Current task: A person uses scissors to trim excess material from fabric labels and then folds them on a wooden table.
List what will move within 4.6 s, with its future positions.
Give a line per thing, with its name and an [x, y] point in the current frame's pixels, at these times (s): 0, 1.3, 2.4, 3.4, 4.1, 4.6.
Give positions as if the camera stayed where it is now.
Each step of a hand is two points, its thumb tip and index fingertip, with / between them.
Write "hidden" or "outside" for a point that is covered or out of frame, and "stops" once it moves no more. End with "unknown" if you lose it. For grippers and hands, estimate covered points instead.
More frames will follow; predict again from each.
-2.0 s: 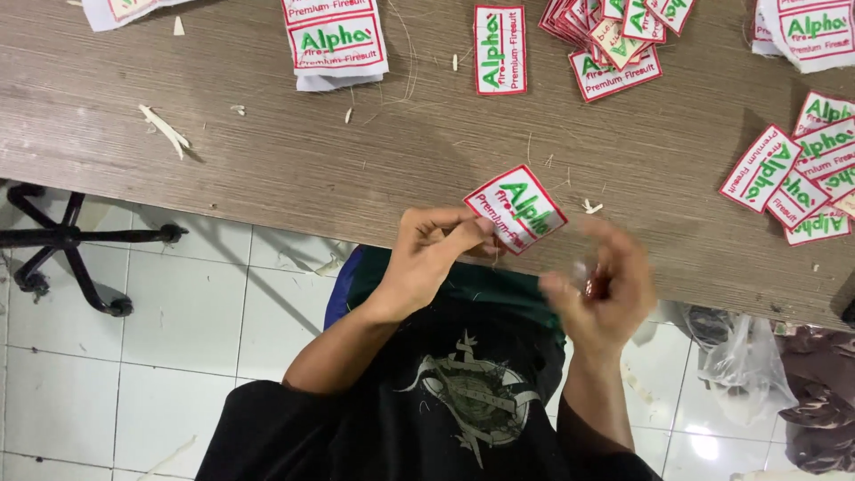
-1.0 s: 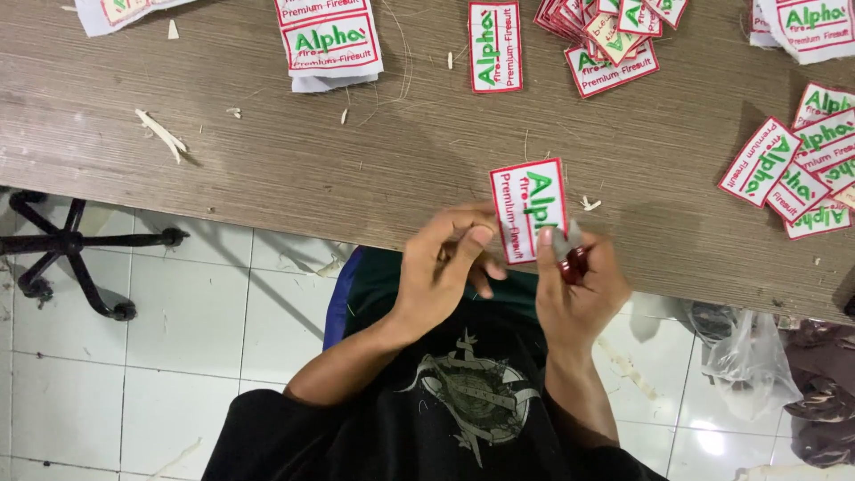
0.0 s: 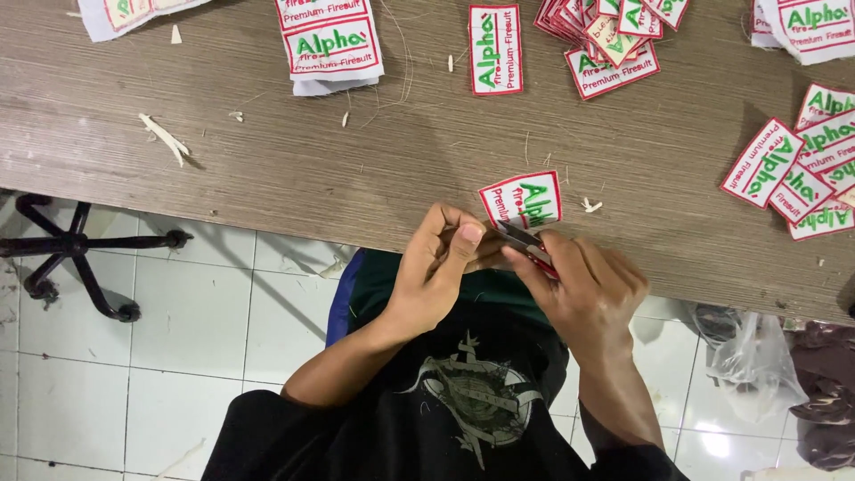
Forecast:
red thread snips: [532, 249] [578, 252] [546, 263] [554, 271] stops
Alpha embroidered label: [522, 207] [531, 223] [510, 248] [511, 253] [511, 260] [507, 252]
left hand: [474, 225]/[480, 230] [448, 211]/[412, 138] [487, 249]/[498, 246] [492, 248]/[503, 244] [493, 255]/[504, 253] [492, 248]/[501, 232]
right hand: [508, 247]/[543, 244] [546, 231]/[548, 263] [520, 253]/[551, 246] [536, 267]/[568, 259] [540, 269]/[567, 261] [538, 266]/[578, 261]

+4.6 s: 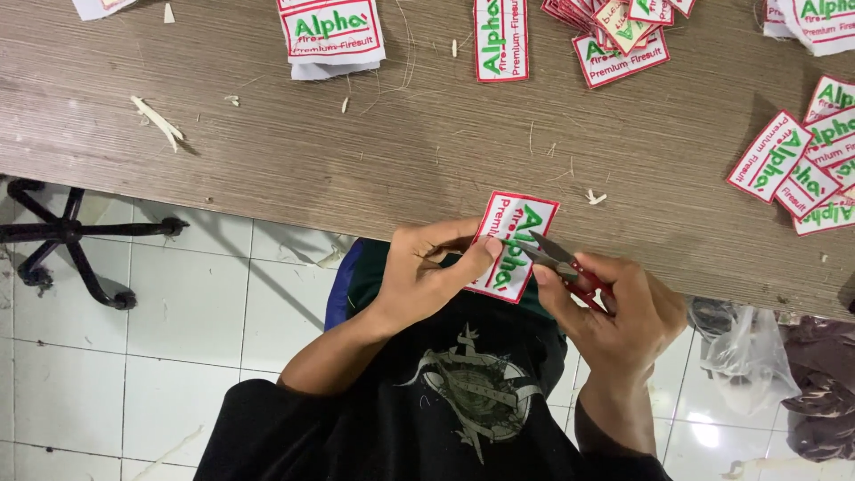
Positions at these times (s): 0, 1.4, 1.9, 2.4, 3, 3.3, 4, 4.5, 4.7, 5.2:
red thread snips: [564, 269] [557, 276] [557, 274] [574, 276] [562, 278] [565, 261] [535, 263] stops
Alpha embroidered label: [510, 246] [503, 245] [502, 245] [507, 250] [511, 243] [524, 232] [505, 237] [501, 246] stops
left hand: [494, 242]/[504, 226] [493, 238]/[499, 224] [490, 237]/[493, 223] [496, 238]/[500, 231] [519, 266]/[516, 189] [493, 240]/[499, 210] [484, 242]/[497, 231] [484, 249]/[495, 245] [481, 251]/[490, 244] [483, 245]/[493, 240]
right hand: [541, 260]/[582, 256] [532, 272]/[567, 265] [535, 269]/[563, 265] [531, 293]/[567, 253] [524, 257]/[535, 284] [534, 250]/[540, 278] [514, 257]/[547, 249] [522, 259]/[549, 253] [512, 268]/[545, 252] [513, 263]/[540, 253]

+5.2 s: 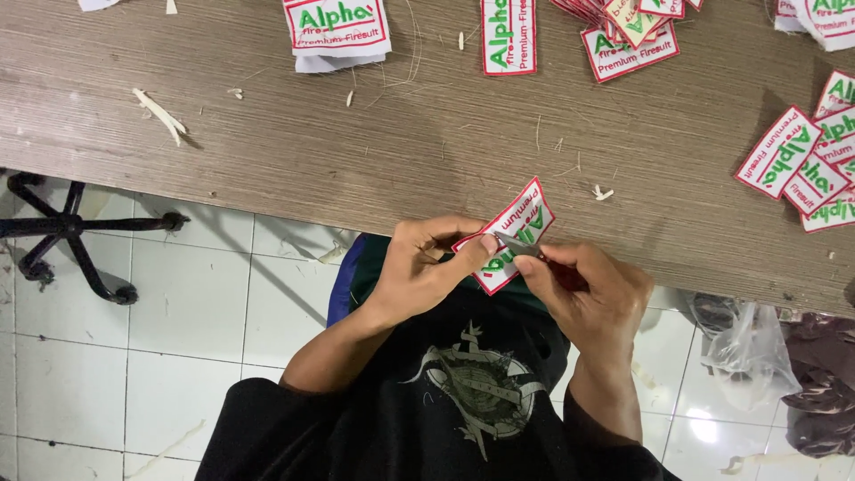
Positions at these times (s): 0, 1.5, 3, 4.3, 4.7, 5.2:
red thread snips: [545, 259] [586, 224] [581, 252] [563, 322] [577, 328] [586, 259]
Alpha embroidered label: [508, 238] [521, 240] [512, 260] [516, 311] [522, 316] [541, 252]
left hand: [492, 239]/[502, 234] [511, 287]/[522, 255] [399, 197]/[477, 212] [502, 303]/[509, 263] [505, 297]/[516, 273] [525, 229]/[538, 217]
right hand: [521, 258]/[548, 248] [549, 224]/[551, 238] [546, 237]/[545, 261] [537, 321]/[573, 313] [559, 330]/[588, 323] [554, 263]/[592, 246]

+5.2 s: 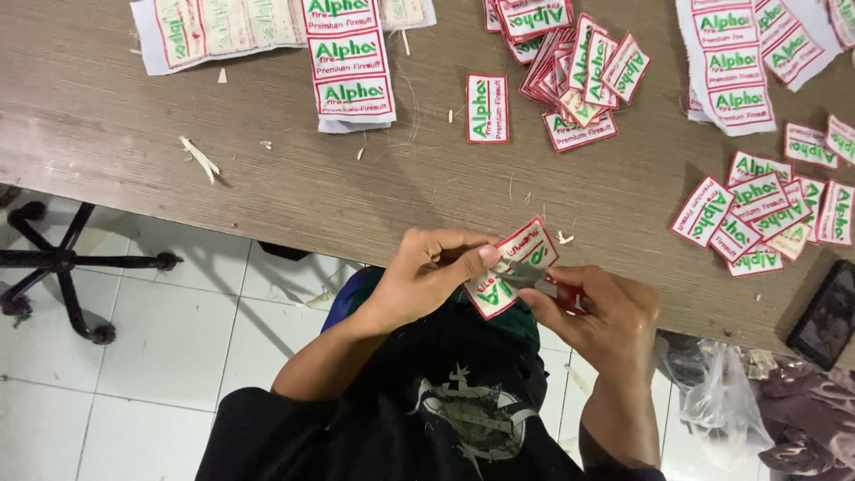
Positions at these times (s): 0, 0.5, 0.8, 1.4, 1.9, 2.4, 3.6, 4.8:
red thread snips: [548, 281] [576, 250] [654, 237] [627, 248] [651, 231] [679, 267] [557, 239] [527, 259]
Alpha embroidered label: [512, 267] [522, 266] [555, 249] [513, 217] [586, 217] [712, 214] stops
Alpha embroidered label: [488, 108] [488, 108] [488, 108] [488, 108] [488, 108] [506, 174] [487, 242] [443, 244]
left hand: [500, 251]/[510, 244] [515, 243]/[528, 238] [523, 243]/[542, 227] [526, 215]/[516, 185] [461, 174]/[466, 180] [525, 191]/[492, 188] [488, 202]/[485, 201] [486, 244]/[463, 258]
right hand: [524, 283]/[552, 270] [525, 247]/[559, 230] [631, 214]/[585, 245] [578, 237]/[576, 239] [627, 229]/[615, 249] [675, 254]/[646, 255] [521, 226]/[516, 244] [537, 251]/[511, 267]

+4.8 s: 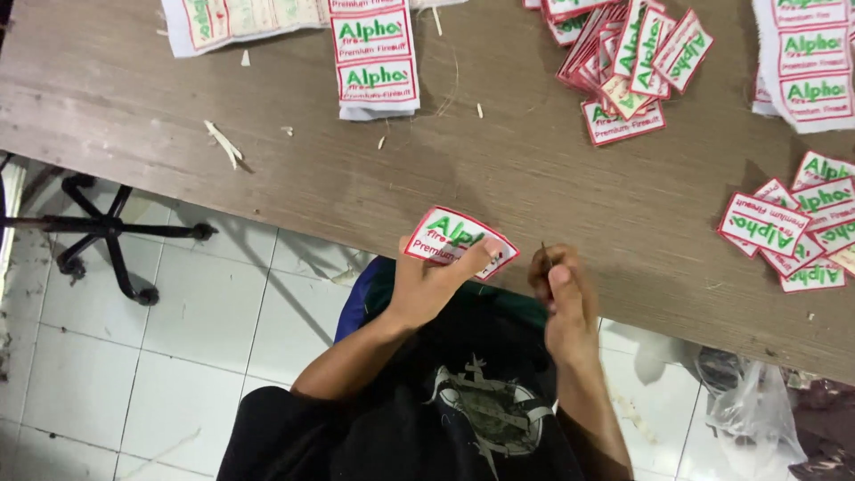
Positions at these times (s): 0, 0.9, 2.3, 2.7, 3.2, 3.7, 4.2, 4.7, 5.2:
red thread snips: [545, 267] [559, 277] [570, 278] [578, 275] [566, 275] [554, 293] [553, 284] [572, 298] [562, 290]
Alpha embroidered label: [458, 243] [472, 256] [487, 252] [495, 246] [491, 244] [478, 238] [481, 247] [477, 249] [507, 287]
left hand: [501, 251]/[476, 264] [510, 262]/[475, 279] [497, 246]/[494, 260] [413, 197]/[420, 157] [389, 187]/[350, 139] [474, 245]/[476, 240] [473, 262]/[488, 261] [473, 269]/[488, 274] [489, 266]/[490, 253]
right hand: [557, 260]/[528, 273] [544, 265]/[539, 283] [534, 261]/[532, 276] [539, 256]/[534, 271] [536, 257]/[528, 270] [529, 285]/[549, 272] [525, 276]/[562, 267] [537, 275]/[569, 275] [528, 272]/[532, 290]

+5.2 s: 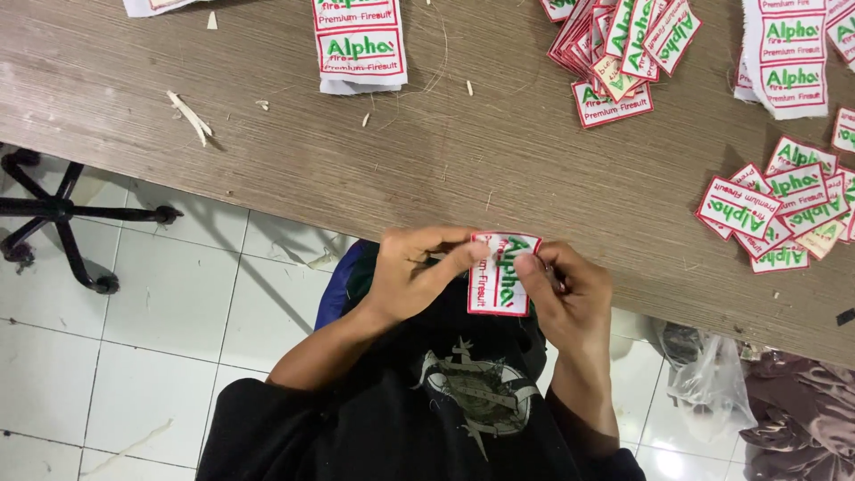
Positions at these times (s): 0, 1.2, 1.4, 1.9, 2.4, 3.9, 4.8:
red thread snips: [553, 275] [541, 264] [563, 255] [564, 254] [555, 253] [558, 270] [532, 267]
Alpha embroidered label: [502, 274] [503, 263] [505, 272] [500, 242] [493, 237] [467, 260] [463, 263]
left hand: [483, 252]/[484, 238] [486, 247]/[475, 193] [483, 248]/[473, 197] [485, 261]/[484, 203] [479, 270]/[481, 225] [492, 267]/[487, 256] [482, 259]/[458, 288]
right hand: [520, 257]/[523, 275] [525, 256]/[545, 252] [534, 260]/[549, 242] [535, 242]/[535, 252] [524, 243]/[519, 245] [537, 259]/[536, 276] [515, 252]/[517, 278]

